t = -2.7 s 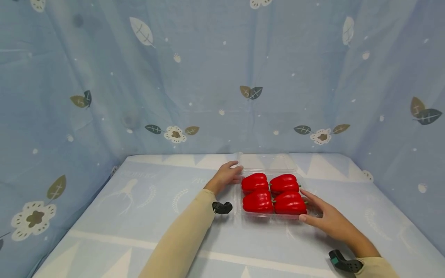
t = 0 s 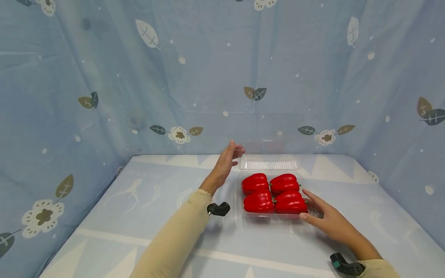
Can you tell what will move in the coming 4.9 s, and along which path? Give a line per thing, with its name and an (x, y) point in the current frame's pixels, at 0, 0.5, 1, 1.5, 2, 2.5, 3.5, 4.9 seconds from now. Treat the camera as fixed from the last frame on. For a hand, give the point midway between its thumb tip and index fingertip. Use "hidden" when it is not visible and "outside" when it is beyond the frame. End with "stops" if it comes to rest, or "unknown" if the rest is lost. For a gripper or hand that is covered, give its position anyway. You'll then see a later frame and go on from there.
left hand: (237, 145) (241, 154) (246, 169) (245, 178) (244, 189) (241, 196) (241, 201) (241, 201)
right hand: (299, 202) (300, 202) (299, 201) (305, 201) (312, 196) (314, 196) (312, 200) (312, 204)

